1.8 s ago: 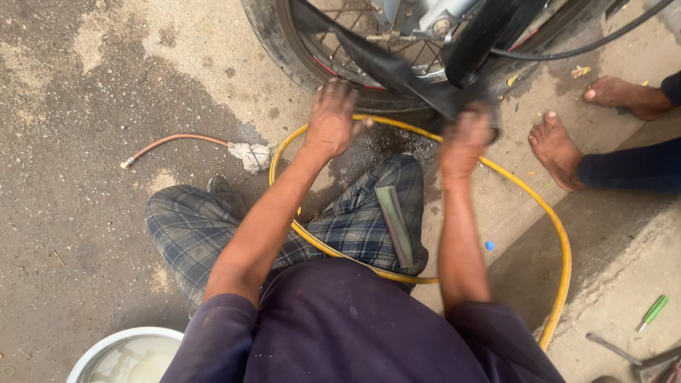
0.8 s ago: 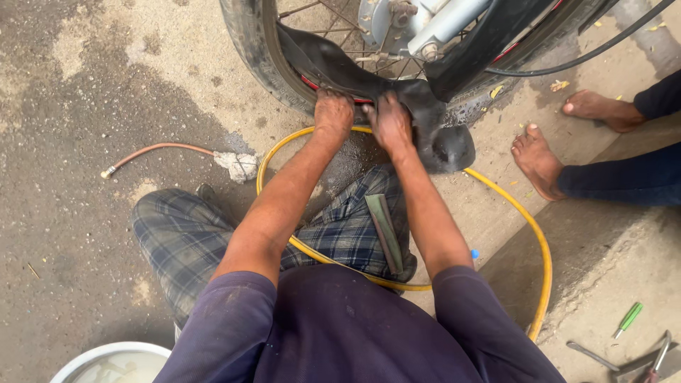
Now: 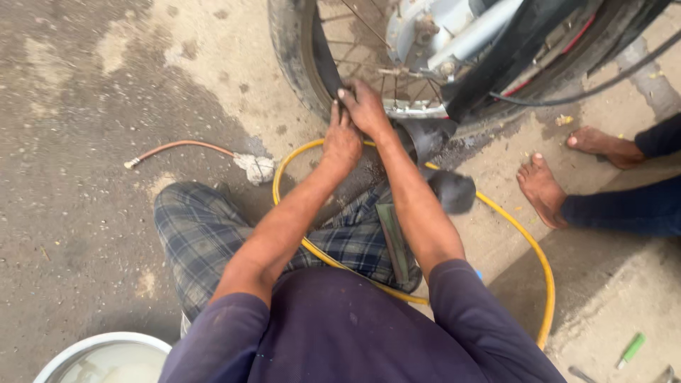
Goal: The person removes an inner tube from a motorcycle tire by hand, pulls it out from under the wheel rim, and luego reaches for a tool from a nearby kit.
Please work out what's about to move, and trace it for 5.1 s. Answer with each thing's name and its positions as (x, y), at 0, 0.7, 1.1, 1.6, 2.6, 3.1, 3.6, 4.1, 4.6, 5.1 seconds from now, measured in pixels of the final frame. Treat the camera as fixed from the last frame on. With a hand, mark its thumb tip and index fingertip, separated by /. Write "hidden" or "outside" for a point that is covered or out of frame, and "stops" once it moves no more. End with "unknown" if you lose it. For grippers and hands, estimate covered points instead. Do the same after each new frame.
black rubber inner tube: (426, 133) (424, 136) (440, 127) (490, 57) (346, 95) (363, 107) (434, 89) (436, 88) (420, 100) (459, 85)
spoked motorcycle wheel with tire: (426, 53) (429, 50) (446, 31) (407, 22) (412, 48) (415, 61) (416, 58) (414, 53) (432, 58) (427, 55)
left hand: (359, 140)/(357, 122) (360, 142)/(364, 122) (348, 157)/(350, 133) (291, 102)/(279, 82) unknown
right hand: (342, 93)/(348, 81) (324, 88)/(325, 78) (317, 84)/(324, 72) (425, 129)/(442, 119) (368, 70)/(377, 61) (359, 160)/(378, 140) (445, 119)/(452, 107) (424, 114)/(440, 101) (407, 129)/(436, 121) (343, 109)/(352, 100)

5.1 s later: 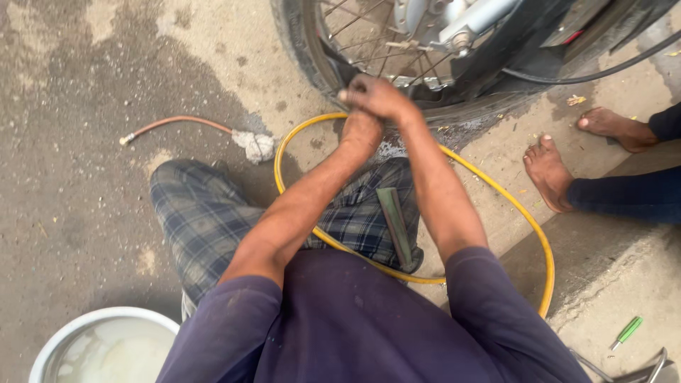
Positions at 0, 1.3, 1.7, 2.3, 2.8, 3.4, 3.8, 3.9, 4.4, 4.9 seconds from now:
black rubber inner tube: (463, 77) (476, 78) (476, 78) (474, 69) (489, 69) (449, 40) (520, 57) (512, 51) (475, 69) (476, 61)
spoked motorcycle wheel with tire: (431, 43) (421, 55) (413, 57) (391, 58) (401, 56) (359, 4) (389, 19) (396, 22) (406, 54) (415, 43)
left hand: (375, 126)/(377, 118) (373, 123)/(375, 102) (369, 117)/(368, 109) (358, 118)/(357, 107) (352, 115)/(346, 84) (246, 8)/outside unknown
right hand: (339, 98)/(350, 88) (383, 127)/(392, 114) (377, 125)/(389, 112) (394, 131)/(406, 108) (438, 118)/(444, 99) (382, 131)/(390, 109) (339, 105)/(356, 86) (366, 120)/(385, 96) (412, 91)/(412, 91) (402, 105)/(410, 106)

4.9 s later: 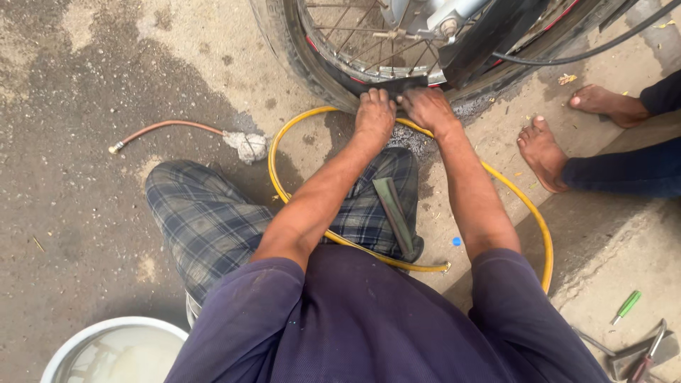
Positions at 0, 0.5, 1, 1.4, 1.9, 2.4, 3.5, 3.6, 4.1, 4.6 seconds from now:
black rubber inner tube: (473, 51) (459, 63) (461, 70) (492, 61) (492, 61) (492, 61) (491, 70) (493, 72) (514, 31) outside
spoked motorcycle wheel with tire: (410, 37) (395, 59) (379, 63) (401, 57) (356, 33) (402, 36) (389, 67) (389, 69) (402, 12) (436, 16)
left hand: (386, 115)/(384, 103) (373, 113)/(369, 108) (365, 133)/(368, 115) (299, 118)/(268, 81) (258, 69)/(239, 49) outside (347, 116)/(324, 112) (322, 105)/(298, 98) (295, 51)/(267, 29) (319, 20)/outside
right hand: (400, 99)/(408, 101) (377, 128)/(392, 111) (378, 128)/(385, 116) (467, 111)/(495, 104) (490, 74)/(526, 85) (386, 103)/(385, 107) (411, 120)/(427, 106) (413, 121)/(428, 107) (394, 139)/(410, 129) (516, 65)/(537, 61)

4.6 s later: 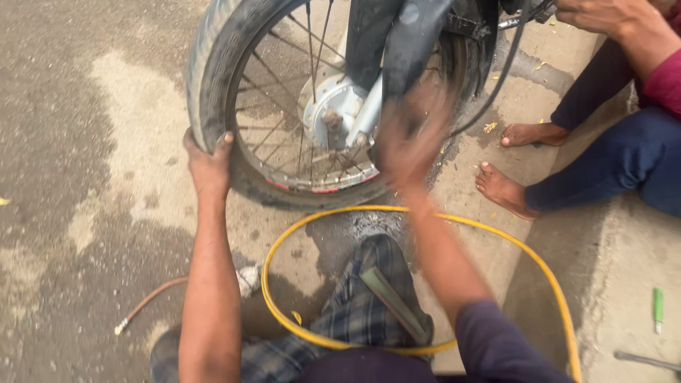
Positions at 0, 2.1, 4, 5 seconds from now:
black rubber inner tube: (404, 53) (338, 121) hidden (358, 136)
spoked motorcycle wheel with tire: (325, 101) (314, 111) (314, 111) (308, 123)
left hand: (234, 136)/(189, 128) (227, 132)/(221, 105) unknown
right hand: (384, 119)/(399, 111) (457, 89)/(467, 71) (401, 139)/(423, 128) (308, 159)/(324, 144)

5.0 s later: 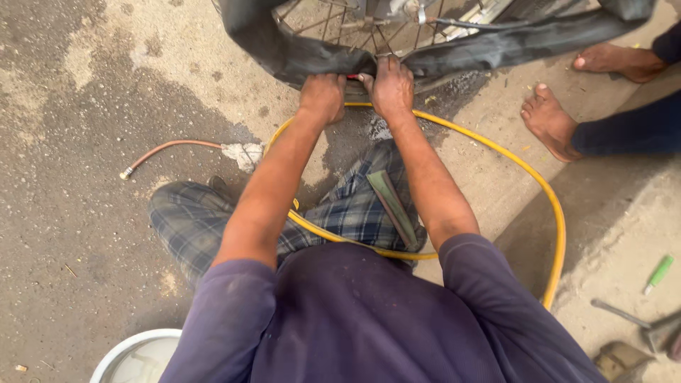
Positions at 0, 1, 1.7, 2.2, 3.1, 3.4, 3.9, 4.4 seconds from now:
black rubber inner tube: (436, 59) (429, 51) (439, 46) (426, 55) (394, 46) (286, 11) (304, 48) (425, 52)
spoked motorcycle wheel with tire: (383, 27) (365, 27) (373, 18) (367, 23) (371, 12) (328, 10) (346, 47) outside
left hand: (336, 98)/(339, 79) (340, 102)/(337, 83) (327, 77)/(329, 57) (304, 107)/(321, 78) (293, 63)/(292, 55) (302, 64)/(301, 56) (308, 82)/(303, 72) (319, 108)/(317, 85)
right hand: (360, 74)/(382, 59) (350, 105)/(359, 88) (348, 100)/(363, 83) (343, 100)/(358, 83) (342, 88)/(353, 64) (345, 91)/(357, 72) (362, 100)/(378, 84) (359, 107)/(367, 91)

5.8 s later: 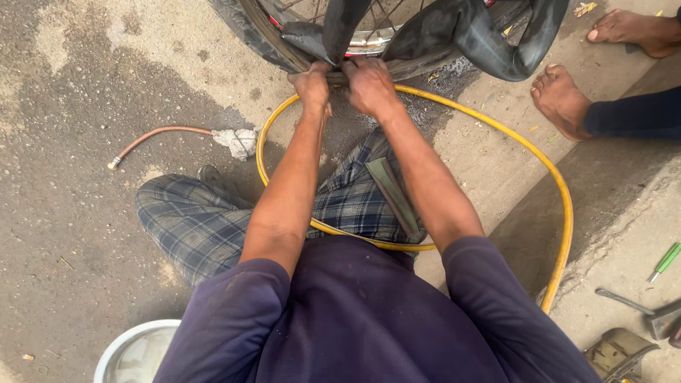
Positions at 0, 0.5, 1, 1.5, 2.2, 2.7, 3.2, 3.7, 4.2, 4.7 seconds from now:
black rubber inner tube: (431, 32) (434, 39) (436, 39) (443, 36) (453, 22) (453, 22) (434, 19) (432, 20) (433, 24) (445, 21)
spoked motorcycle wheel with tire: (372, 23) (396, 1) outside outside outside outside outside outside outside (394, 2)
left hand: (324, 65)/(305, 69) (329, 63)/(311, 73) (322, 67)/(316, 64) (333, 69)/(316, 69) outside (279, 10)/outside (271, 16)/outside (274, 17)/outside (277, 12)/outside (273, 16)/outside
right hand: (355, 86)/(348, 62) (316, 74)/(332, 52) (285, 71)/(302, 51) (297, 57)/(303, 44) (315, 59)/(309, 42) (323, 31)/(346, 4) outside (290, 16)/outside (309, 53)/(299, 26) (350, 64)/(350, 43)

